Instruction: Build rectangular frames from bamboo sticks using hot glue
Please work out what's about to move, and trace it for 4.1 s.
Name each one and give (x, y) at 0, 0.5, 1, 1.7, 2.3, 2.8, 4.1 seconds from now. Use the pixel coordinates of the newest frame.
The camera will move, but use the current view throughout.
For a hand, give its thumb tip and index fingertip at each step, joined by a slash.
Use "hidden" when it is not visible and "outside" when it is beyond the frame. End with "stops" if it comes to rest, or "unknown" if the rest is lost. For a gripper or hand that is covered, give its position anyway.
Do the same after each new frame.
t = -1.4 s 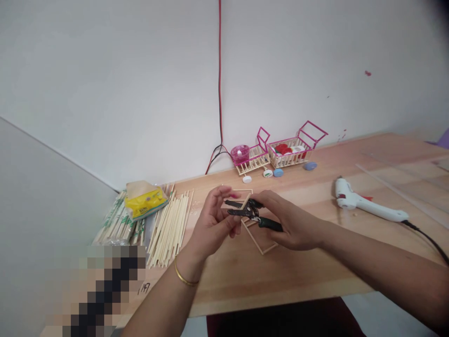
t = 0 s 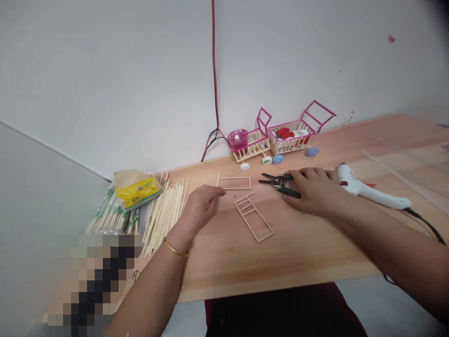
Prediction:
long bamboo stick: (198, 223) (197, 216) (197, 216) (197, 216) (197, 216) hidden (247, 217)
short bamboo piece: (233, 194) (243, 199) (247, 208) (249, 208) stops
left hand: (220, 196)/(226, 196) (245, 210)/(242, 205) (243, 215)/(245, 217) (245, 217)/(245, 219) (245, 217)/(245, 221) (213, 199)/(214, 201) (241, 220)/(241, 224)
right hand: (282, 194)/(287, 177) (250, 206)/(247, 206) (256, 214)/(255, 216) (261, 209)/(257, 210) (255, 211)/(253, 215) (262, 195)/(260, 197) (259, 212)/(256, 214)

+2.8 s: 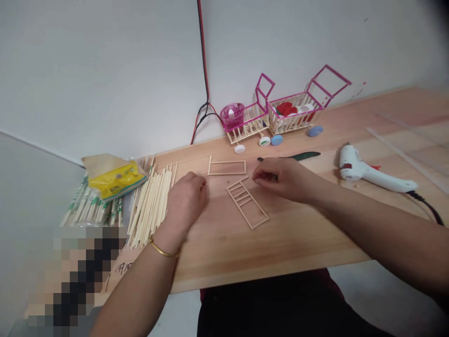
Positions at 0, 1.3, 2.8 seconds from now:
left hand: (204, 186)/(206, 188) (235, 209)/(235, 213) (238, 210)/(236, 214)
right hand: (259, 181)/(256, 183) (255, 199)/(251, 202) (260, 202)/(261, 205)

